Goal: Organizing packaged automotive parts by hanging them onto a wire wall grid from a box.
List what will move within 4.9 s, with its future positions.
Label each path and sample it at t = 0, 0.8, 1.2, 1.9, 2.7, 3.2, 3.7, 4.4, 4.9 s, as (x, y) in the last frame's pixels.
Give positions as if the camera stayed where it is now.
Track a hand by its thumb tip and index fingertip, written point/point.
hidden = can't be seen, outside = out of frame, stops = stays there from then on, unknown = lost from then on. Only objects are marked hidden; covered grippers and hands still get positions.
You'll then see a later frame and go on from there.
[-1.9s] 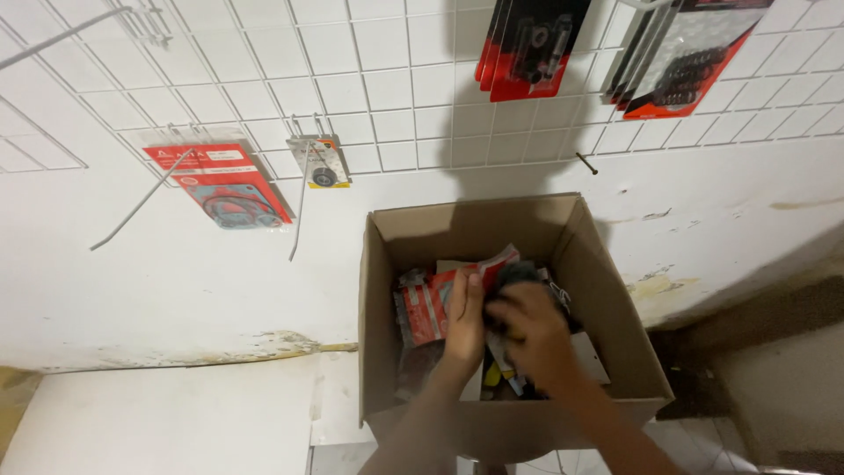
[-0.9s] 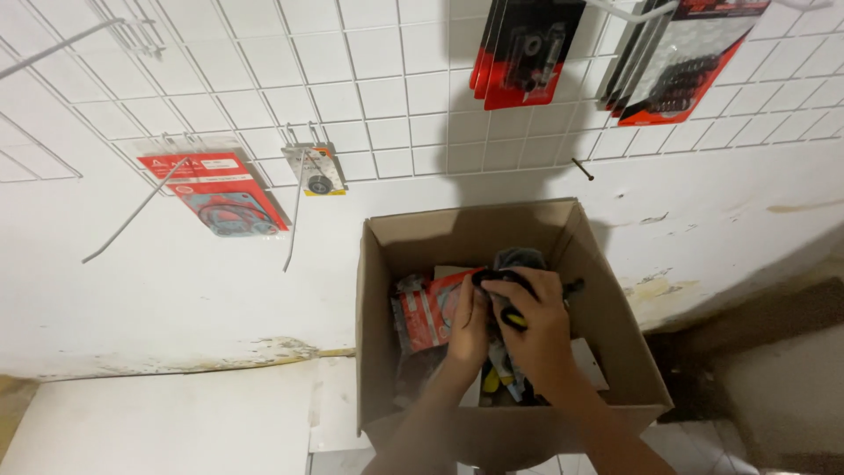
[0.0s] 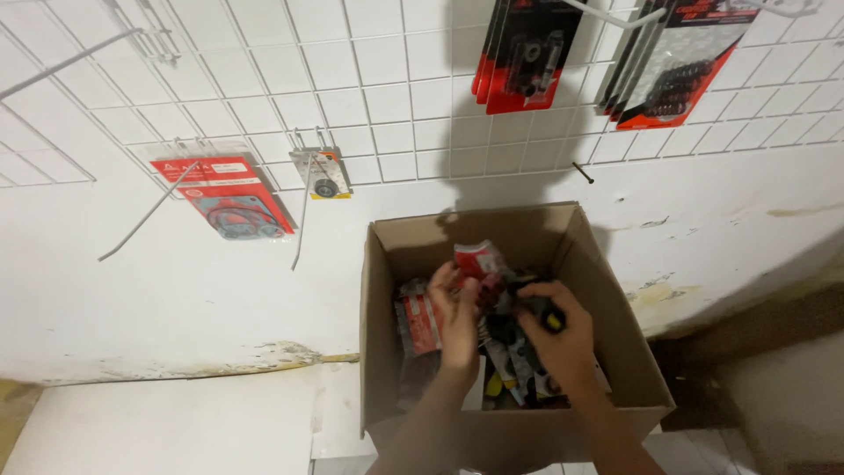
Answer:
dark grey cleaning cloth: (534, 302) (540, 303) (546, 294) (521, 295) (474, 324) (483, 310) (492, 283) (479, 345) (493, 313)
red blister pack of rollers: (480, 274) (480, 298) (473, 297) (466, 299) (482, 278) (489, 279) (495, 323) (486, 295) (498, 285)
left hand: (471, 280)/(452, 268) (446, 264)/(485, 268) (443, 262)/(489, 277) (440, 261)/(485, 269) (443, 277)/(490, 266) (460, 279)/(496, 273) (464, 291)/(493, 285) (459, 274)/(502, 287) (468, 283)/(509, 290)
right hand: (521, 318)/(518, 298) (522, 303)/(527, 283) (589, 251)/(573, 249) (516, 273)/(529, 253) (510, 347)/(492, 306) (508, 339)/(485, 299) (524, 303)/(490, 275) (513, 350)/(479, 328) (524, 344)/(501, 307)

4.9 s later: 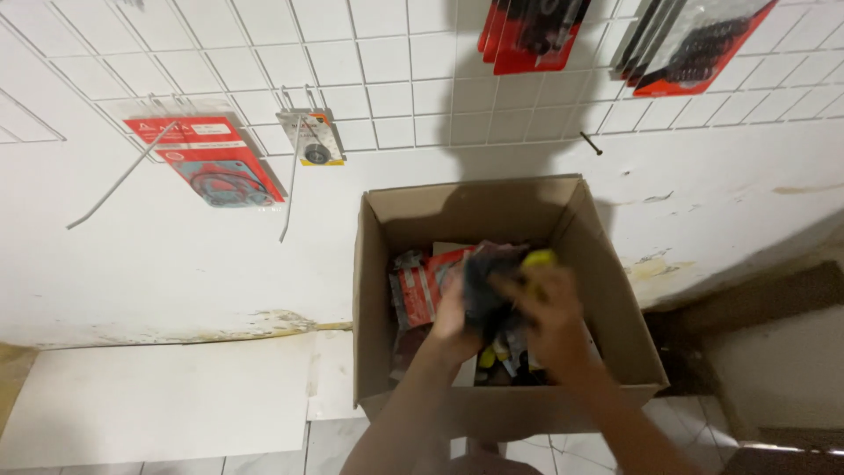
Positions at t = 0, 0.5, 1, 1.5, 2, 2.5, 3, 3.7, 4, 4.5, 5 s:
dark grey cleaning cloth: (488, 290) (507, 275) (514, 274) (466, 290) (479, 311) (487, 331) (471, 344) (509, 306) (483, 322) (491, 301) (495, 270)
red blister pack of rollers: (493, 261) (480, 297) (480, 293) (486, 283) (492, 271) (483, 279) (476, 273) (471, 273) (478, 272) (487, 260) (468, 266)
left hand: (463, 259)/(504, 266) (477, 264)/(493, 254) (465, 261)/(500, 260) (509, 317)/(486, 268) (480, 267)/(502, 273) (447, 257)/(488, 257) (434, 256)/(480, 244) (434, 262)/(485, 252) (442, 256)/(491, 259) (453, 259)/(496, 262) (448, 263)/(488, 248)
right hand: (519, 321)/(497, 284) (543, 302)/(508, 272) (549, 299)/(514, 259) (505, 313)/(471, 279) (517, 331)/(487, 302) (520, 355)/(493, 320) (519, 369)/(473, 329) (537, 349)/(503, 306) (504, 345)/(476, 309) (520, 329)/(489, 291) (522, 302)/(493, 261)

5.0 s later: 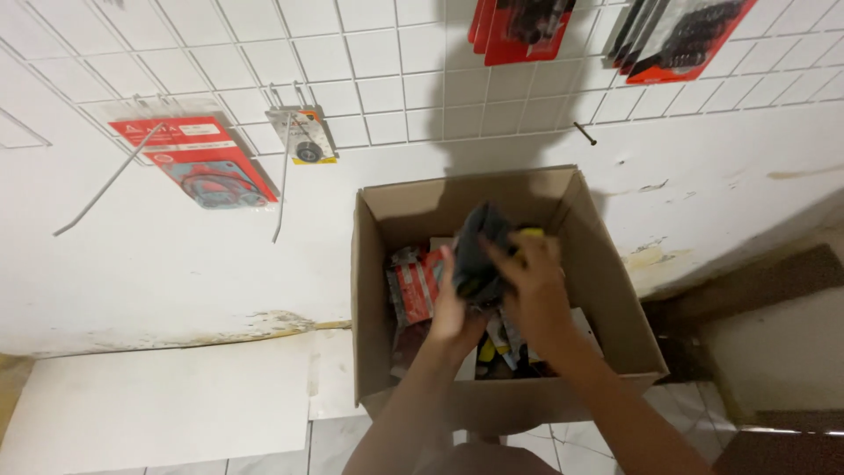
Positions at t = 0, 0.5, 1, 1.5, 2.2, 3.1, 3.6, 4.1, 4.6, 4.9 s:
dark grey cleaning cloth: (484, 253) (544, 273) (616, 279) stops
red blister pack of rollers: (459, 252) (438, 259) (467, 264) (485, 247) (598, 159) hidden hidden hidden hidden outside
left hand: (439, 249)/(479, 234) (390, 257)/(423, 235) (426, 255)/(464, 235) (463, 260)/(470, 219) (526, 207)/(528, 144) unknown
right hand: (514, 287)/(484, 246) (543, 267)/(550, 242) (628, 236)/(675, 187) (501, 286)/(500, 258) (623, 203)/(654, 135) unknown

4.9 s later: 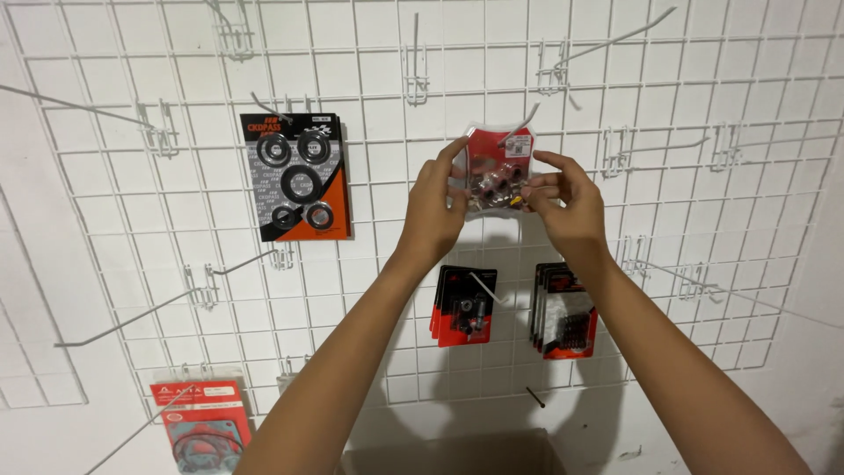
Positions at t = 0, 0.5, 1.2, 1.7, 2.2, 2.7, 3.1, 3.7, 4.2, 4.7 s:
dark grey cleaning cloth: outside outside outside outside outside outside (509, 467) outside outside outside
left hand: (463, 193)/(466, 139) (467, 196)/(469, 143) (456, 251)/(437, 211) (424, 441)/(420, 419) outside outside outside outside outside outside
right hand: (526, 193)/(537, 155) (531, 193)/(541, 158) (544, 242)/(557, 207) outside/(521, 421) outside/(539, 466) outside/(518, 465) (552, 468)/(557, 456) outside outside outside/(506, 474)

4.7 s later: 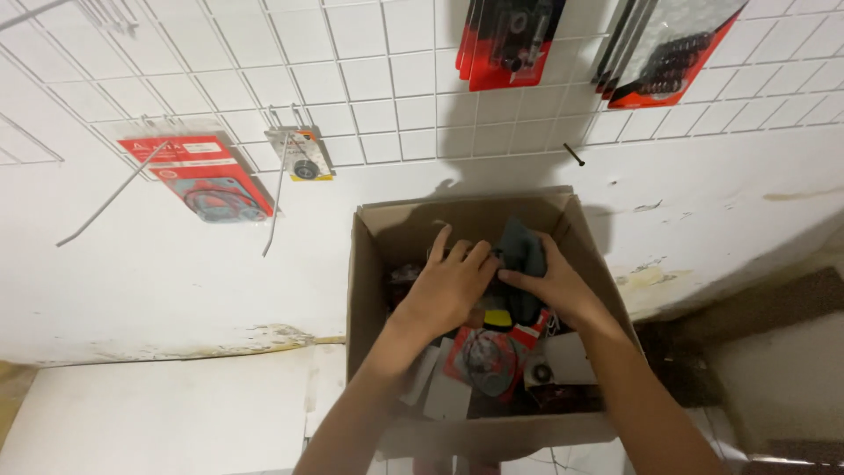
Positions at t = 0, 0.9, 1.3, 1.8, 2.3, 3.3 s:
dark grey cleaning cloth: (522, 264) (464, 257) (480, 259) (484, 232) (479, 265) (471, 274)
black and red parts pack: (492, 297) (458, 233) (472, 240) (470, 292) (462, 288) (463, 324)
left hand: (478, 293)/(487, 260) (413, 232)/(444, 226) (446, 263)/(445, 230) (446, 241)/(454, 236) (435, 233)/(449, 237) (442, 252)/(464, 261)
right hand: (497, 268)/(518, 233) (476, 280)/(489, 251) (459, 290)/(464, 256) (485, 263)/(468, 234) (472, 286)/(449, 268) (486, 289)/(458, 279)

